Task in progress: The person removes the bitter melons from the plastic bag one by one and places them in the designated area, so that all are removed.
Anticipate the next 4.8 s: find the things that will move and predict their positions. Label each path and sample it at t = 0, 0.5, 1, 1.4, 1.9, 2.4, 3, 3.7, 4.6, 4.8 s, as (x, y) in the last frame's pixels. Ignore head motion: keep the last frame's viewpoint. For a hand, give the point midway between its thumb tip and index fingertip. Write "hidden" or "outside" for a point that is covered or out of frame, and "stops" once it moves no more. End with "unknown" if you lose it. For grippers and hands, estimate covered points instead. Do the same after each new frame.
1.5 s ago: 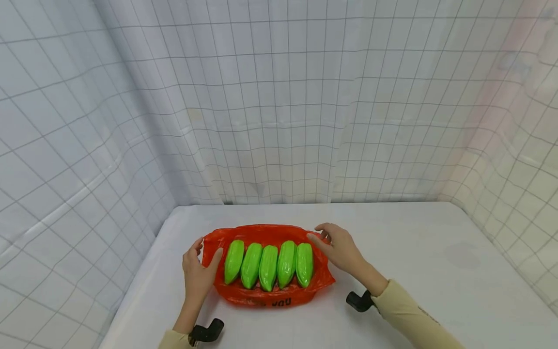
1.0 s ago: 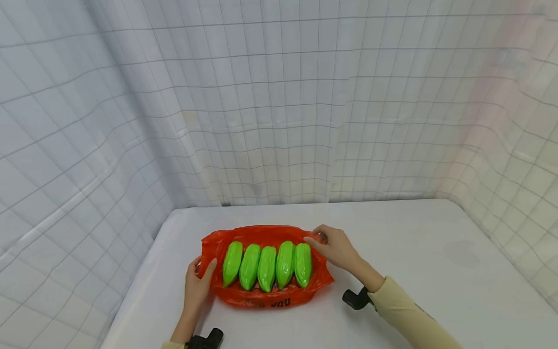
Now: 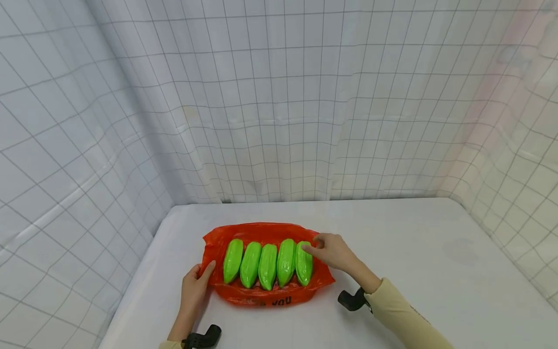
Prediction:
green bitter melon: (303, 263) (303, 263) (304, 263) (304, 262) (303, 261) (303, 260) (304, 259) (305, 256) (305, 248) (307, 243)
right hand: (299, 246) (297, 253) (295, 257) (294, 255) (293, 254) (293, 254) (295, 252) (297, 250) (297, 241) (299, 236)

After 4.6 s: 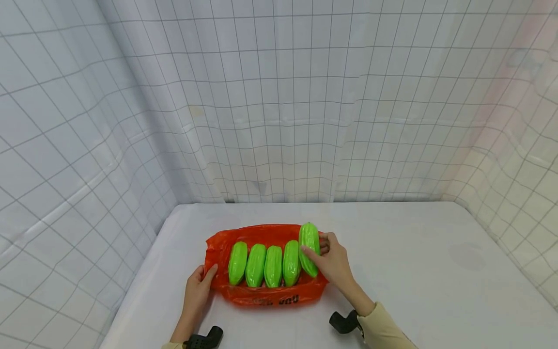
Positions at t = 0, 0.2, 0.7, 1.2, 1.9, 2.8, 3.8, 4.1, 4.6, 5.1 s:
green bitter melon: (309, 249) (311, 244) (320, 236) (334, 229) (348, 228) (352, 235) (350, 240) stops
right hand: (301, 242) (303, 237) (313, 229) (328, 221) (340, 220) (344, 227) (342, 233) stops

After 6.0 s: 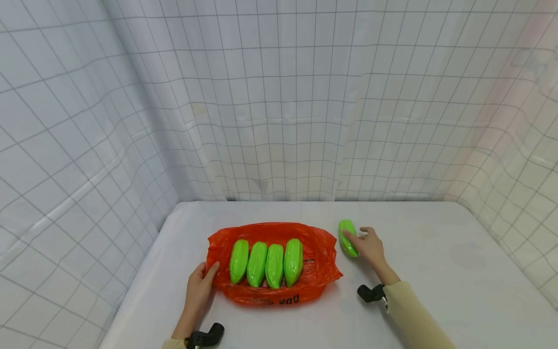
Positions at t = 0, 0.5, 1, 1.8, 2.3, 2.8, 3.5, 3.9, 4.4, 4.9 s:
right hand: (344, 231) (343, 231) (343, 232) (343, 229) (341, 217) (318, 223) (296, 238) (290, 242) (287, 242) (285, 249)

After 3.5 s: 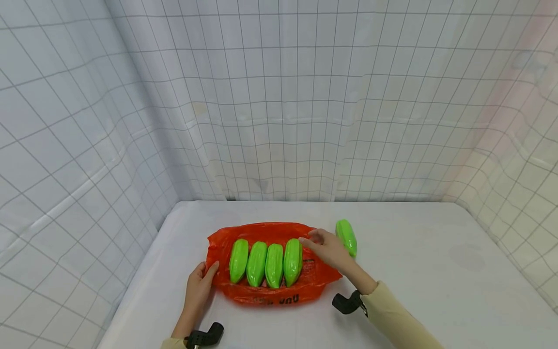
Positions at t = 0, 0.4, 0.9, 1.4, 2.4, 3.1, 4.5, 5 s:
right hand: (296, 237) (289, 242) (287, 242) (285, 249) (284, 249) (284, 249) (285, 245) (285, 245)

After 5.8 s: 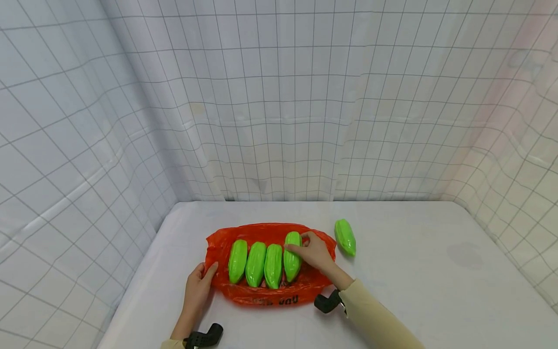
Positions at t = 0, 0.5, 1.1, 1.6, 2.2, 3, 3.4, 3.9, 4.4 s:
green bitter melon: (292, 256) (293, 255) (295, 253) (298, 250) (302, 244) (312, 237) (315, 235) (326, 231) (343, 226)
right hand: (285, 242) (286, 240) (288, 237) (291, 233) (294, 228) (305, 222) (309, 221) (320, 217) (337, 211)

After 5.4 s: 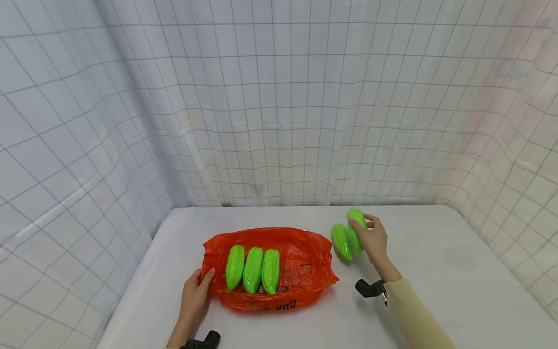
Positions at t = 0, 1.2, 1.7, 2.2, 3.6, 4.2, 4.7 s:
green bitter melon: (356, 231) (362, 238) (362, 241) (361, 243) (359, 243) stops
right hand: (349, 217) (354, 227) (354, 230) (353, 230) (353, 231) (352, 230) (346, 219)

